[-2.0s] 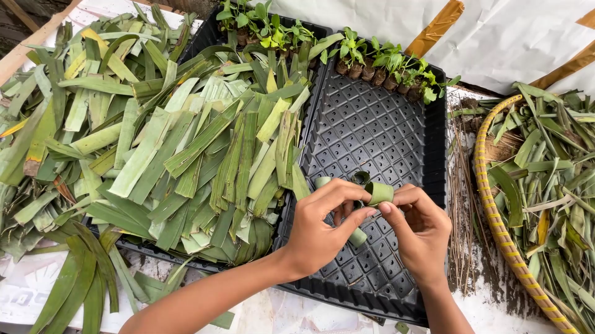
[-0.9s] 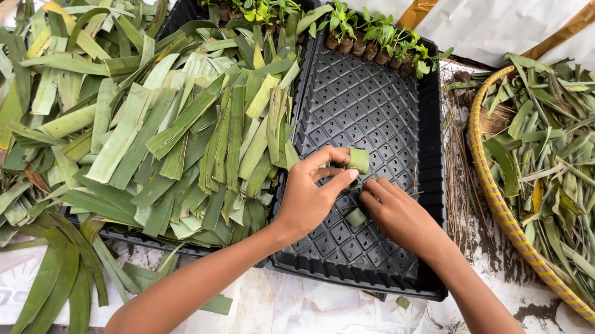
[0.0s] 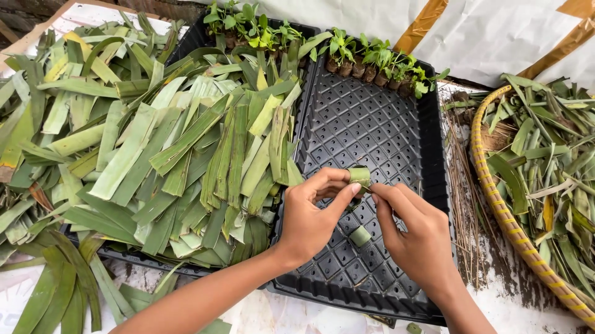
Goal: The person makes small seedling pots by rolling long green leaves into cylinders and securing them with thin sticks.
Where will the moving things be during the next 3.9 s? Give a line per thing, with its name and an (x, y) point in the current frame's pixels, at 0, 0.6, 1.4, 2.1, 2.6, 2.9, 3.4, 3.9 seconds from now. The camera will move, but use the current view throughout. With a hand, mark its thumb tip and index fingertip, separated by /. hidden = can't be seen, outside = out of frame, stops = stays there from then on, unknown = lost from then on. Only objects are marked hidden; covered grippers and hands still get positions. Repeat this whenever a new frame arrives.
yellow-green rolled leaf: (360, 177) (361, 185) (368, 189) (362, 194) stops
thin brown stick: (369, 189) (373, 192) (379, 196) (369, 197) (368, 197) hidden hidden hidden
left hand: (357, 187)/(358, 182) (359, 198)/(358, 189) (360, 189)/(371, 187) (357, 187)/(365, 191) (356, 185)/(362, 192) (355, 184)/(361, 191) (353, 187)/(359, 194) (363, 199)/(365, 192)
right hand: (378, 198)/(371, 191) (373, 202)/(369, 201) (382, 204)/(380, 199) (377, 203)/(375, 199) (374, 205)/(374, 201) (379, 203)/(373, 199) (375, 201)/(373, 201) (374, 205)/(372, 204)

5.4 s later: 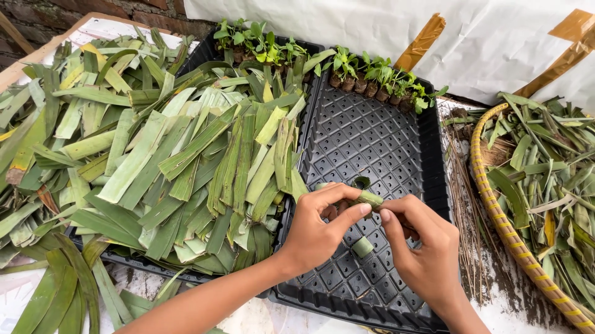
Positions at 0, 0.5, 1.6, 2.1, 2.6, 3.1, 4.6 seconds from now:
yellow-green rolled leaf: (370, 200) (375, 202) hidden hidden (396, 220) stops
green leaf strip: (198, 144) (198, 144) (198, 144) (198, 144) (211, 153) (203, 177) (260, 144)
left hand: (368, 207)/(371, 205) (373, 210)/(376, 204) (348, 224)/(353, 224) (168, 166)/(171, 147) (176, 189)/(197, 169) (172, 188)/(196, 179) (228, 172)/(234, 162)
right hand: (386, 212)/(380, 217) (390, 207)/(389, 195) (374, 206)/(387, 219) (276, 199)/(281, 178) (225, 180)/(226, 163) (211, 177)/(194, 153) (274, 156)/(271, 117)

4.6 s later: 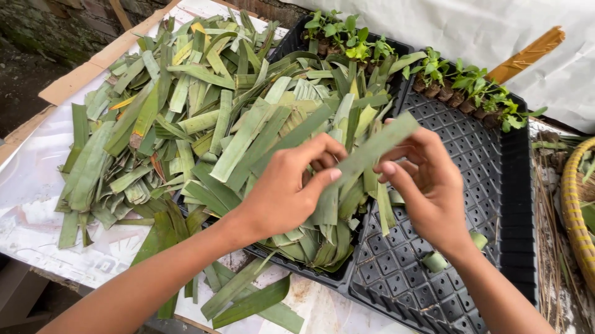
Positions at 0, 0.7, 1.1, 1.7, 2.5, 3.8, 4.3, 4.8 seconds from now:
green leaf strip: (374, 148) (477, 228) (518, 237) (490, 215) (498, 225) (507, 216) (478, 208) (480, 205)
thin brown stick: hidden hidden hidden hidden (529, 270) (529, 270) (458, 256) (508, 222)
left hand: (338, 170)/(346, 162) (466, 242)/(454, 261) (521, 244)/(491, 255) (478, 197)/(500, 201) (485, 219)/(509, 219) (502, 229)/(502, 221) (472, 207)/(475, 209) (476, 210)/(479, 210)
right hand: (388, 162)/(392, 124) (518, 220)/(524, 222) (552, 250)/(529, 231) (507, 228)/(508, 213) (493, 237)/(506, 241) (513, 228)/(504, 236) (457, 268)/(454, 253) (491, 232)/(482, 216)

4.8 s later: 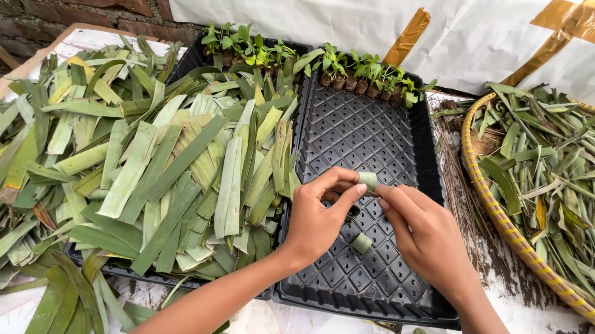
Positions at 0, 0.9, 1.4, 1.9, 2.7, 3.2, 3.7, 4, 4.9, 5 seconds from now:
green leaf strip: (367, 182) (370, 195) (370, 189) (366, 194) (363, 194) (367, 188) (372, 190) (373, 193) (373, 196) (381, 207)
thin brown stick: (375, 193) (381, 197) (386, 200) (378, 203) hidden hidden hidden hidden hidden hidden
left hand: (364, 187)/(367, 187) (367, 206)/(370, 202) (363, 188)/(367, 187) (360, 189)/(368, 194) (360, 187)/(365, 193) (368, 195)/(372, 193) (371, 198)/(368, 198) (375, 205)/(371, 203) (372, 201)/(375, 202) (377, 212)/(384, 209)
right hand: (385, 204)/(378, 192) (378, 213)/(372, 216) (383, 208)/(378, 198) (391, 206)/(378, 200) (379, 205)/(376, 202) (381, 200)/(375, 198) (379, 203)/(380, 210) (381, 207)/(384, 215) (390, 213)/(385, 207) (395, 225)/(391, 215)

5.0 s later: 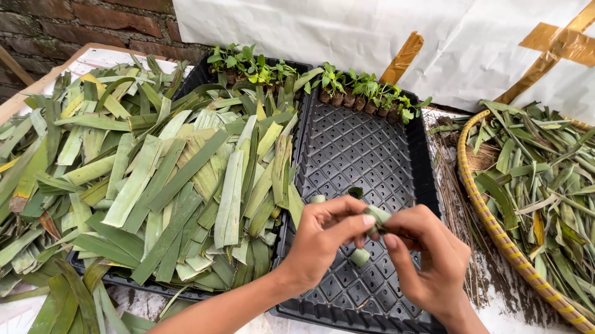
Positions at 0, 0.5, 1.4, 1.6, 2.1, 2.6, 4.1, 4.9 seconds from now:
green leaf strip: (377, 217) (362, 195) (364, 209) (364, 208) (354, 209) (354, 209) hidden hidden
green leaf strip: hidden hidden hidden hidden hidden hidden (342, 210) (436, 187)
left hand: (372, 222)/(379, 219) (362, 209)/(365, 207) (358, 207)/(364, 214) (352, 216)/(353, 198) (300, 227)/(310, 216) (234, 201)/(220, 161) (336, 198)/(343, 207) (416, 193)/(421, 193)
right hand: (389, 235)/(386, 226) (401, 223)/(392, 222) (377, 210)/(377, 208) (378, 207)/(377, 207) (373, 251)/(374, 251) (271, 205)/(275, 207) (350, 206)/(347, 207) (449, 192)/(452, 168)

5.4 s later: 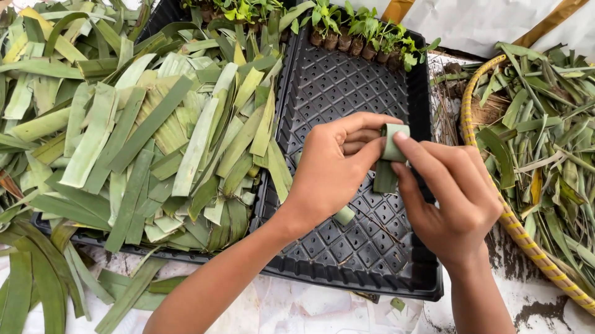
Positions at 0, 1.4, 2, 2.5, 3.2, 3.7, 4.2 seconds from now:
green leaf strip: (394, 148) (390, 134) (404, 131) (396, 126) (377, 109) (380, 106) (377, 112)
thin brown stick: hidden (375, 218) (375, 218) (375, 218) (389, 182) (399, 155) (382, 125)
left hand: (384, 141)/(402, 124) (373, 129)/(391, 118) (393, 139)/(396, 135) (386, 135)/(391, 133) (368, 119)/(376, 121) (372, 114)/(375, 120) (370, 120)/(375, 117)
right hand: (402, 154)/(402, 139) (391, 153)/(398, 145) (397, 151)/(408, 149) (393, 146)/(396, 145) (366, 213)/(375, 213) (408, 162)/(408, 163) (393, 138)/(388, 132)

